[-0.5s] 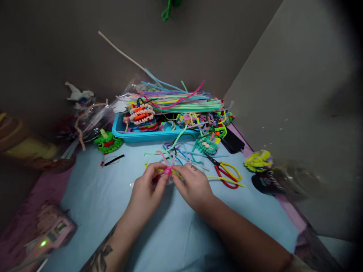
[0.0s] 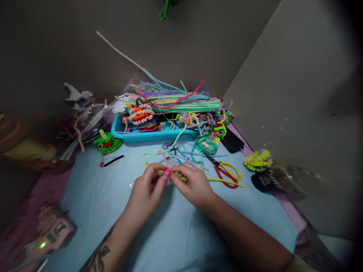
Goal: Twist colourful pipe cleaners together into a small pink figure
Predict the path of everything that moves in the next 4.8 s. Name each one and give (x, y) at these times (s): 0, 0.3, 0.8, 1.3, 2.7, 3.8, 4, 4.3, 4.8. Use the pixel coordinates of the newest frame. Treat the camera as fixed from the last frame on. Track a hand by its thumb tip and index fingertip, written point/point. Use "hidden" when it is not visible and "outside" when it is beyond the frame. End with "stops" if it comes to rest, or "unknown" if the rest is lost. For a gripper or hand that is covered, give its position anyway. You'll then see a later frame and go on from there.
small pink pipe cleaner figure: (168, 173) (168, 173) (168, 172) (167, 172) (163, 168) (160, 166) (160, 164) (163, 165) (161, 162)
long yellow pipe cleaner: (210, 179) (210, 177) (211, 177) (211, 179) (208, 170) (210, 176) (209, 178) (209, 181) (212, 177)
left hand: (167, 175)/(167, 171) (167, 175)/(167, 170) (166, 175)/(167, 170) (165, 174)/(166, 170) (163, 170)/(160, 166) (161, 171)/(157, 164) (163, 171)/(163, 165) (168, 175)/(167, 173) (164, 172)/(163, 171)
right hand: (172, 175)/(169, 173) (173, 176)/(170, 175) (170, 178)/(172, 178) (174, 178)/(169, 175) (174, 176)/(170, 176) (174, 174)/(173, 178) (173, 176)/(169, 178) (171, 180)/(169, 185) (174, 179)/(171, 183)

